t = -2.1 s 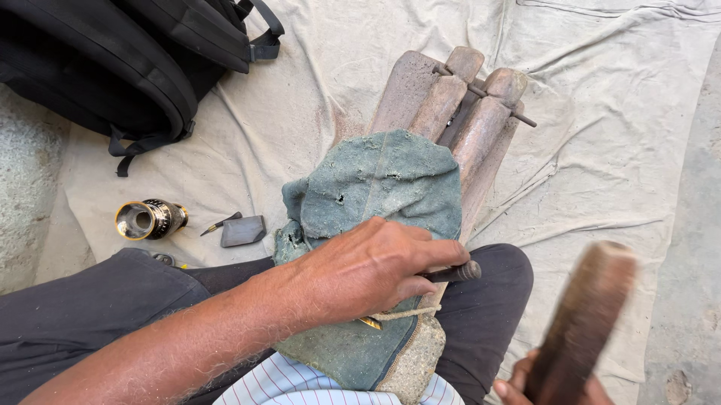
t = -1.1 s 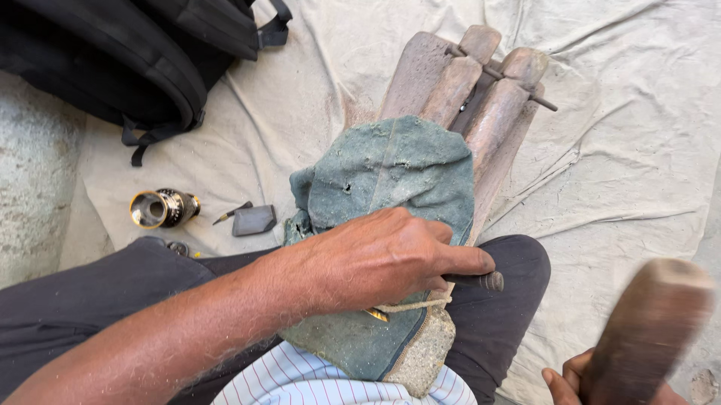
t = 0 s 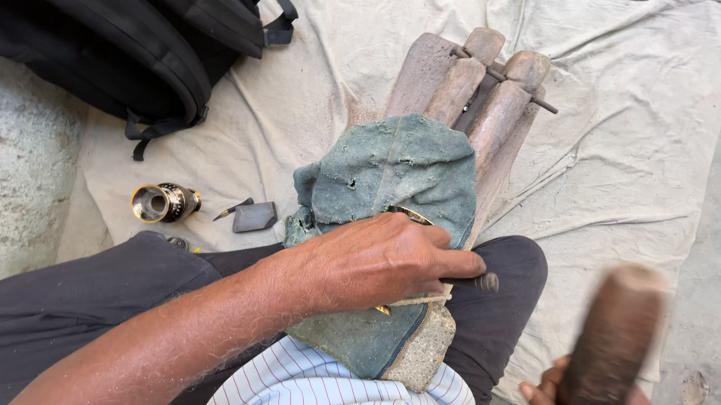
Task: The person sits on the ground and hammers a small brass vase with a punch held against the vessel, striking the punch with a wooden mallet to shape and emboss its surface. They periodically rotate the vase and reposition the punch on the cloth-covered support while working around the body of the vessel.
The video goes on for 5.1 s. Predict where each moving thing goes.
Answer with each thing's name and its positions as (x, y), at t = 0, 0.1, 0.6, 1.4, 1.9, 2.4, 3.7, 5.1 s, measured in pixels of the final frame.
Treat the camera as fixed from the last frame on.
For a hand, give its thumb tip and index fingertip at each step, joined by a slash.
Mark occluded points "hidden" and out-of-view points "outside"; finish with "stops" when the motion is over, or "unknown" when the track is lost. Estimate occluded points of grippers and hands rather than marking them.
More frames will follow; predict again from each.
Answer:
wooden mallet: (613, 337) (640, 337) (566, 341) (575, 350) (584, 352) (482, 284) (688, 272) (602, 273)
dark metal punch: (471, 282) (470, 282) (472, 286) (478, 296) (484, 305) hidden (452, 230) (467, 248)
small engraved brass vase: (401, 261) (401, 261) (401, 261) (401, 261) (398, 261) (395, 261) (404, 278) (404, 278)
left hand: (442, 300)/(478, 274) (445, 304)/(476, 273) (442, 310)/(488, 280) (440, 312)/(496, 293) (446, 304)/(496, 292) (374, 263)/(384, 227) (448, 264)/(457, 220) (452, 274)/(473, 235)
right hand: (535, 371)/(562, 354) (540, 372)/(567, 355) (533, 370)/(557, 365) (529, 371)/(549, 373) (523, 370)/(546, 352) (438, 333)/(447, 303) (621, 338)/(638, 298) (626, 327)/(630, 289)

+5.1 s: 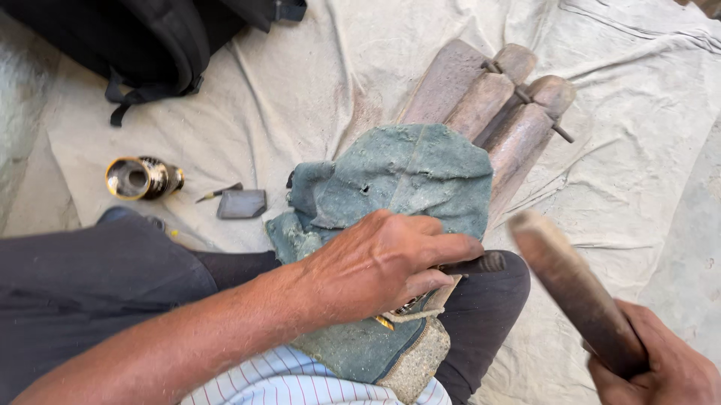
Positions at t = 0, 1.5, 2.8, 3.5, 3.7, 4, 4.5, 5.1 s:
wooden mallet: (579, 295) (672, 292) (588, 312) (583, 302) (587, 304) (585, 305) (601, 318) (654, 319)
dark metal punch: (471, 266) (473, 267) (472, 269) (474, 264) (477, 264) (473, 266) (480, 266) (482, 275)
left hand: (453, 289)/(478, 253) (449, 294)/(480, 255) (449, 295)/(485, 256) (455, 289)/(487, 248) (456, 289)/(492, 247) (455, 289)/(489, 249) (457, 291)/(493, 252) (452, 288)/(493, 258)
right hand: (594, 347)/(602, 312) (595, 347)/(608, 310) (604, 353)/(618, 321) (604, 343)/(620, 329) (606, 350)/(618, 328) (618, 355)/(629, 320) (609, 360)/(623, 338) (596, 358)/(618, 336)

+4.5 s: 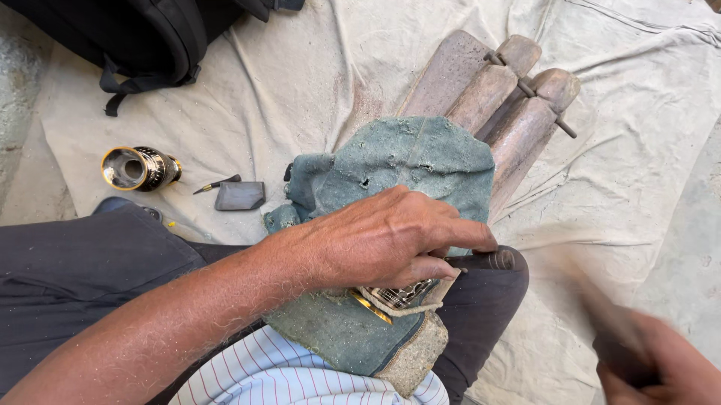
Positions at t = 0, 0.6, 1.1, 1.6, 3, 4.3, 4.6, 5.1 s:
wooden mallet: (597, 313) (650, 315) (654, 326) (573, 325) (608, 300) hidden hidden hidden
dark metal punch: (479, 261) (481, 270) (481, 273) (483, 282) (460, 248) (457, 272) (452, 275) (457, 279)
left hand: (456, 285)/(493, 246) (451, 283)/(492, 253) (448, 296)/(499, 261) (450, 300)/(502, 274) (445, 274)/(473, 235) (441, 293)/(463, 257) (438, 297)/(465, 259) (440, 300)/(477, 263)
right hand: (604, 354)/(618, 333) (592, 352)/(614, 331) (576, 348)/(597, 327) (579, 356)/(597, 344) (624, 336)/(652, 311) unknown

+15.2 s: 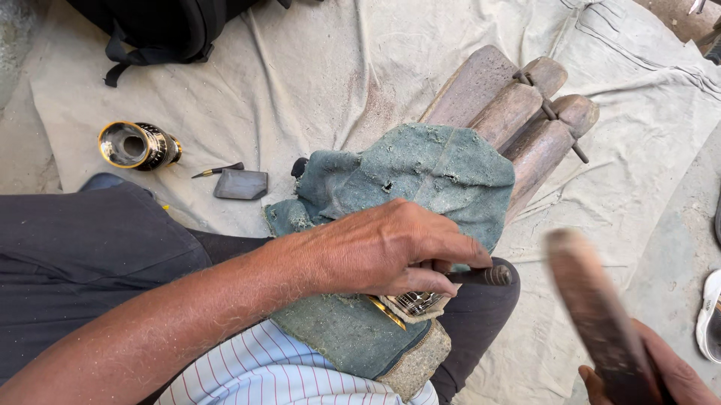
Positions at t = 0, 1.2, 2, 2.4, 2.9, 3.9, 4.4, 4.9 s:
wooden mallet: hidden (687, 353) (688, 360) (609, 323) (585, 335) (691, 369) (690, 351) (698, 368)

